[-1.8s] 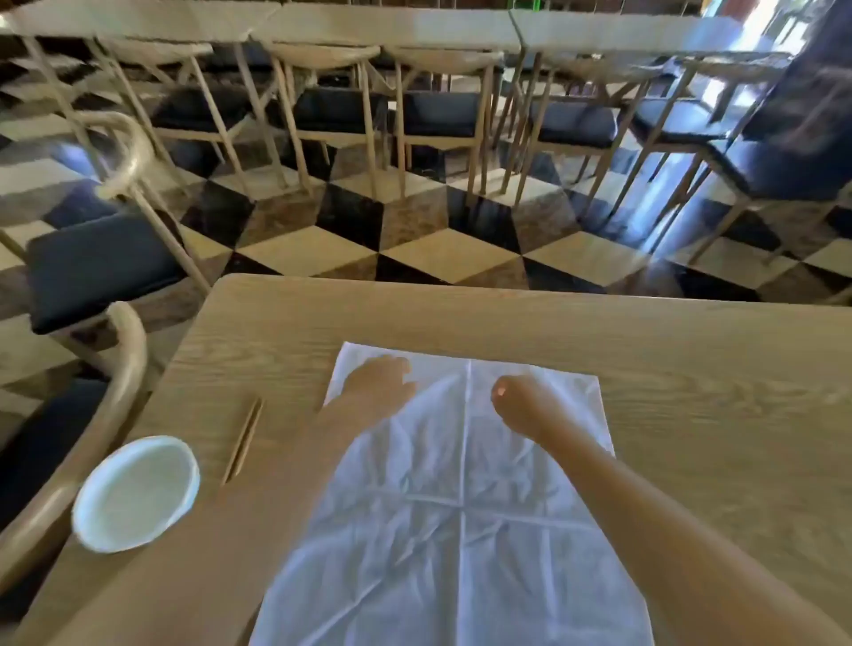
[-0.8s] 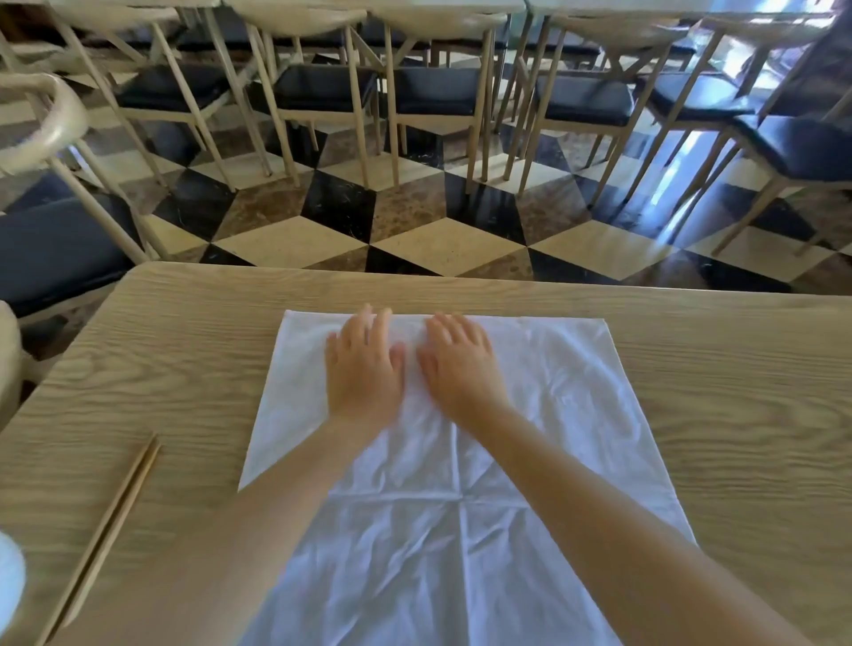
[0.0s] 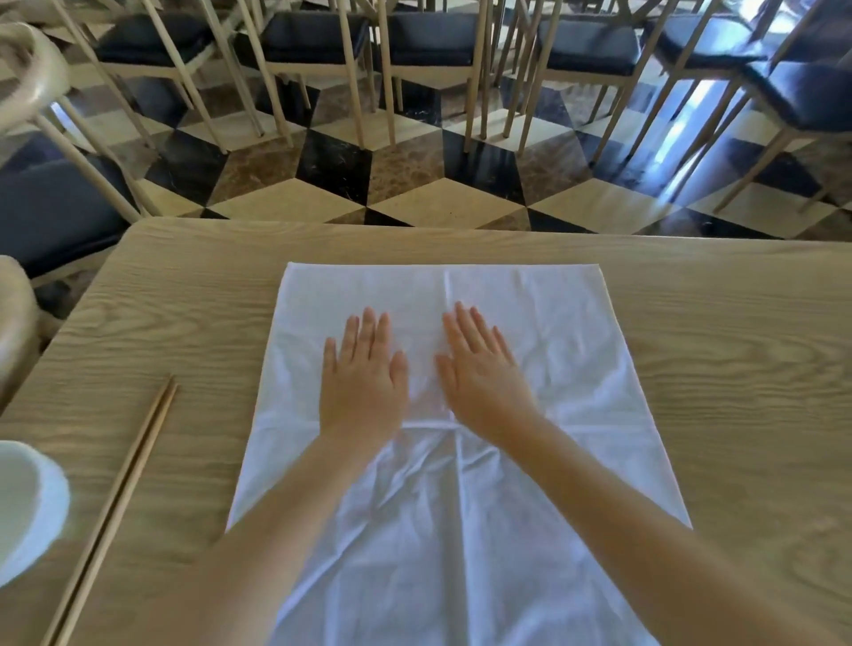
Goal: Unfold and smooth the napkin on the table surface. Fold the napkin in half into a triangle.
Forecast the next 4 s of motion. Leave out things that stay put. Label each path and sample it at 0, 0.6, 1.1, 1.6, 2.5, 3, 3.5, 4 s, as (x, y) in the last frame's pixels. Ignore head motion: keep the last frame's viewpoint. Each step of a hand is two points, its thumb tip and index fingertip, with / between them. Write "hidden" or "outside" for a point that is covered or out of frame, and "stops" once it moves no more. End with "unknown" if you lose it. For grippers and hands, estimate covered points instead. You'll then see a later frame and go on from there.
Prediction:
white cloth napkin: (453, 429) (451, 442) (455, 437) (456, 457) (418, 448) (368, 407) (359, 397) (364, 399)
left hand: (394, 350)/(377, 314) (328, 412)/(291, 364) (378, 519)/(343, 455) (306, 569)/(274, 488) (475, 490)/(466, 524) (299, 323)/(306, 336) (274, 327)/(275, 315) (269, 343)/(274, 317)
right hand: (446, 344)/(455, 308) (575, 402)/(587, 354) (461, 527)/(473, 459) outside/(651, 589) (528, 398)/(519, 384) (339, 255)/(342, 265) (313, 267)/(320, 275) (350, 313)/(350, 298)

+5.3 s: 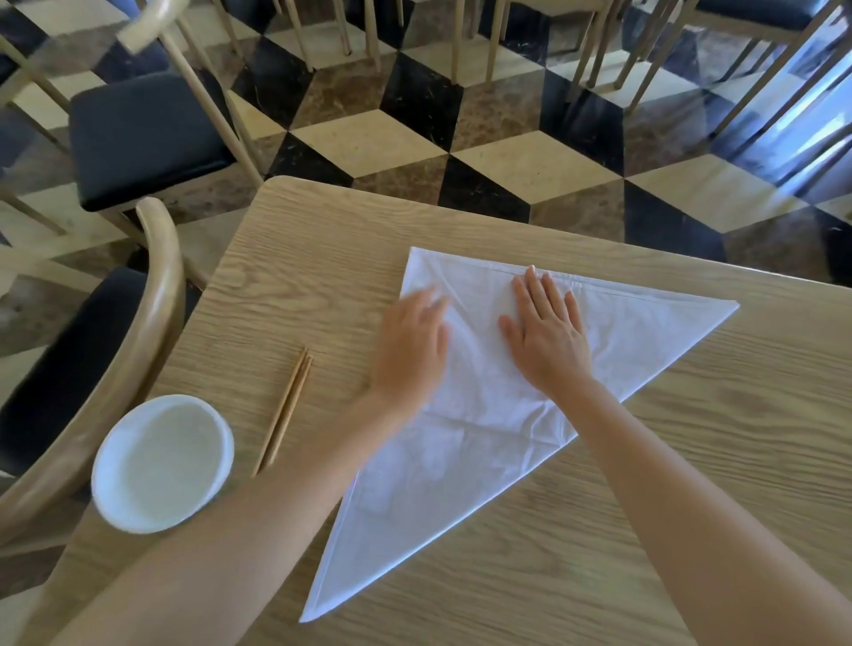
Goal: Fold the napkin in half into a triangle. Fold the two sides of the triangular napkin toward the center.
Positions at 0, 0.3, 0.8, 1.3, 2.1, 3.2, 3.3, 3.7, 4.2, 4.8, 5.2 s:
white cloth napkin: (473, 393) (490, 362) (489, 373) (485, 389) (519, 380) (526, 347) (527, 348) (531, 349) (530, 379) (557, 381) (554, 395)
left hand: (439, 323)/(439, 302) (458, 440)/(443, 391) (420, 535)/(403, 470) (386, 581)/(374, 518) (361, 342)/(365, 325) (420, 258)/(406, 254) (441, 283)/(436, 266) (486, 363)/(480, 308) (523, 445)/(473, 400) (514, 443)/(501, 390) (485, 449)/(468, 385)
right hand: (506, 315)/(521, 275) (461, 390)/(459, 351) (529, 402)/(530, 350) (564, 445)/(571, 391) (542, 452)/(543, 455) (540, 433)/(560, 454) (542, 436)/(561, 457) (542, 443)/(560, 459) (609, 421)/(625, 428) (543, 448)/(559, 399) (629, 425)/(646, 381)

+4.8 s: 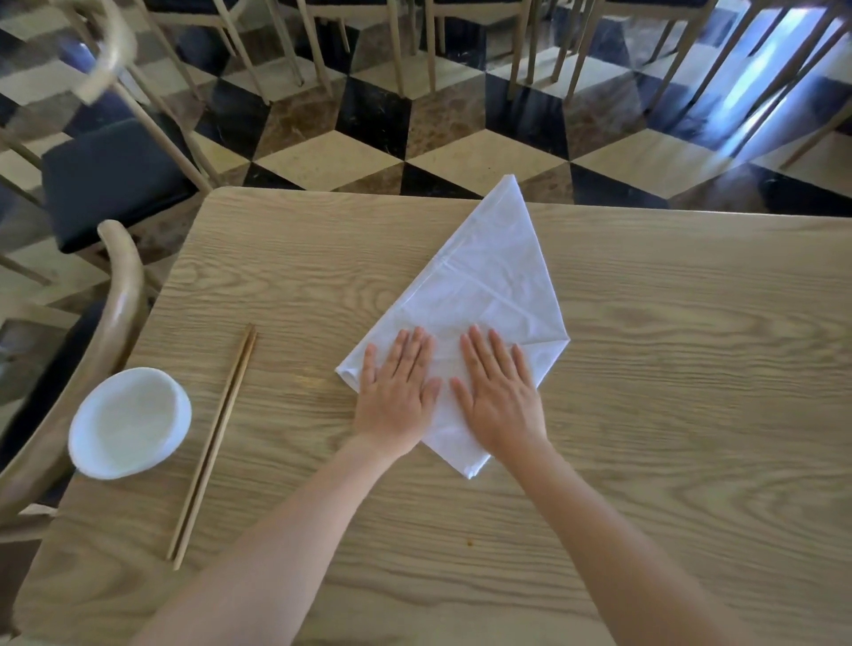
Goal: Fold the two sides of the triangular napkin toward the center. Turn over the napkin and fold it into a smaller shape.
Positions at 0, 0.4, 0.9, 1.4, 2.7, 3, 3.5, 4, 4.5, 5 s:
white cloth napkin: (466, 320) (464, 331) (464, 328) (464, 354) (489, 380) (486, 375) (489, 389) (494, 397) (494, 402) (503, 407)
left hand: (434, 376)/(422, 336) (406, 382)/(389, 333) (407, 385)/(385, 338) (446, 460)/(426, 412) (485, 324)/(505, 291) (502, 276)/(497, 267) (481, 288)/(472, 284) (418, 472)/(447, 435) (420, 490)/(445, 478) (425, 489)/(446, 481)
right hand: (459, 376)/(474, 337) (530, 347)/(545, 311) (459, 456)/(468, 421) (561, 475)/(551, 467) (556, 331)/(566, 305) (555, 334)/(569, 309) (556, 332)/(568, 307) (554, 330)/(566, 305) (556, 329)/(567, 301) (530, 383)/(542, 346)

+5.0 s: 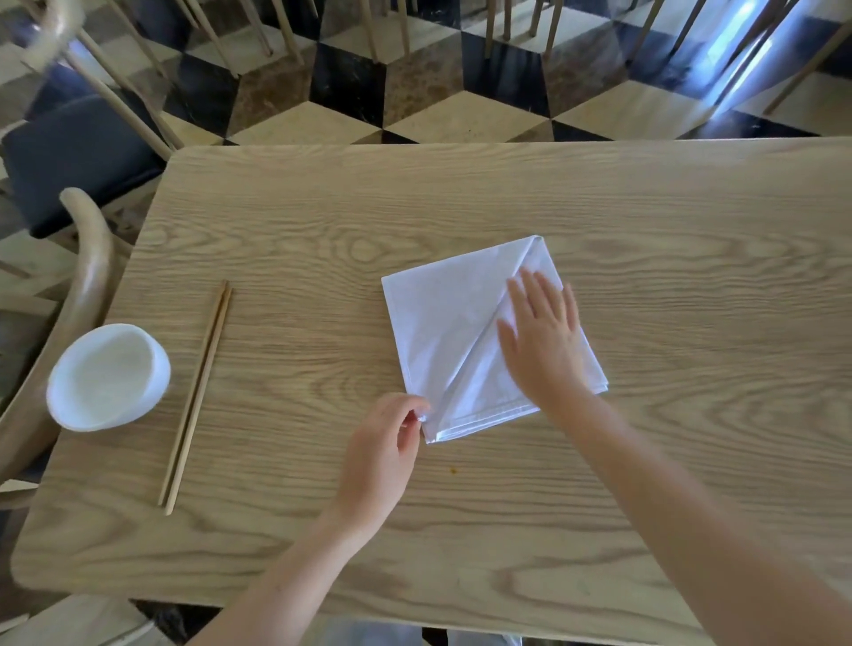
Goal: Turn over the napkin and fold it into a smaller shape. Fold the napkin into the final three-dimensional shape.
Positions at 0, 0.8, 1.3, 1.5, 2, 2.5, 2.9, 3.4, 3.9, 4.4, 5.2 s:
white cloth napkin: (479, 340) (491, 335) (485, 336) (487, 332) (490, 334) (492, 331) (493, 337) (494, 350) (498, 329) (541, 281) (471, 289)
left hand: (407, 423)/(427, 412) (434, 428)/(440, 415) (432, 428)/(439, 431) (436, 427)/(440, 428) (432, 399)/(409, 357) (444, 404)/(416, 368) (451, 431)/(438, 399) (467, 443)/(429, 412) (397, 366)/(404, 330) (428, 284)/(427, 275) (382, 275)/(379, 276)
right hand: (506, 316)/(516, 280) (466, 418)/(455, 413) (501, 324)/(501, 292) (459, 398)/(454, 368) (473, 433)/(455, 389) (457, 425)/(447, 411) (493, 430)/(483, 410) (469, 458)/(472, 448) (511, 389)/(494, 384) (664, 171)/(640, 137) (507, 174)/(506, 195)

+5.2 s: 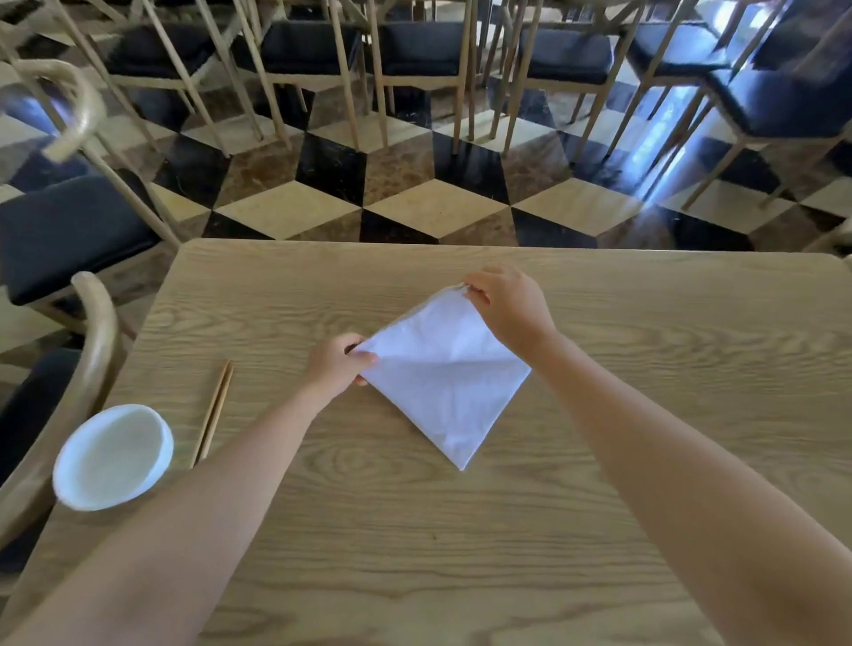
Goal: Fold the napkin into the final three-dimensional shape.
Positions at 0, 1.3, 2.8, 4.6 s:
white cloth napkin: (449, 373) (445, 387) (446, 397) (437, 380)
left hand: (373, 358)/(371, 360) (387, 405)/(372, 388) (429, 452)/(443, 453) (533, 353)/(508, 346)
right hand: (475, 285)/(475, 300) (455, 437)/(439, 431) (486, 468)/(459, 440) (446, 440)/(454, 439)

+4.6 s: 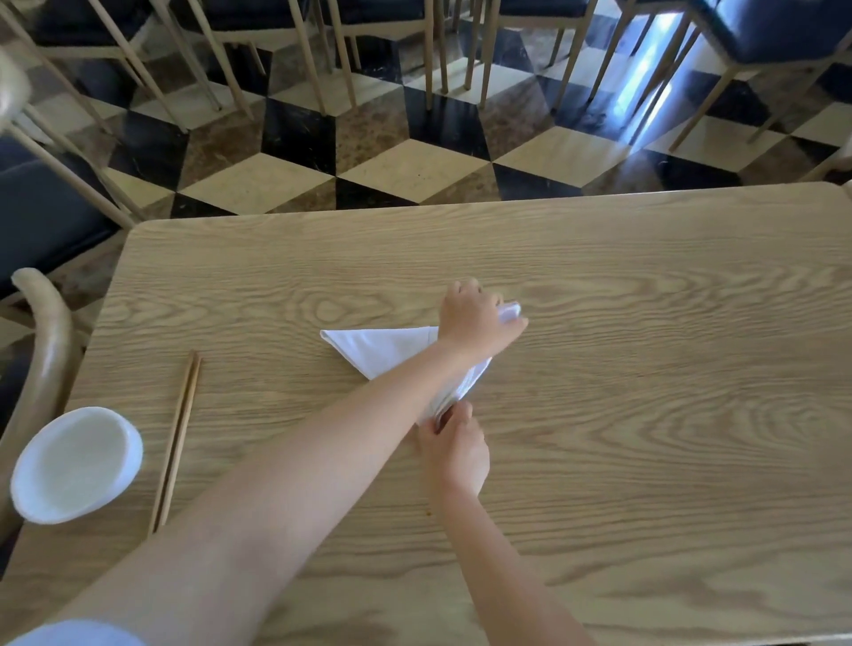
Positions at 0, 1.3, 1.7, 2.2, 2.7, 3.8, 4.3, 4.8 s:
white cloth napkin: (419, 353) (382, 369) (391, 372) (390, 375) (392, 377) (397, 367) (405, 373) (406, 377)
left hand: (519, 315)/(493, 310) (314, 362)/(316, 364) (392, 361)/(378, 326) (386, 344)/(380, 328) (394, 363)/(380, 361) (405, 352)/(393, 350) (403, 350)/(387, 354) (400, 389)/(400, 396)
right hand: (435, 414)/(443, 412) (455, 419)/(443, 413) (452, 417)/(440, 410) (460, 422)/(441, 412) (410, 354)/(403, 352) (409, 332)/(403, 339) (417, 374)/(422, 370) (432, 371)/(432, 377)

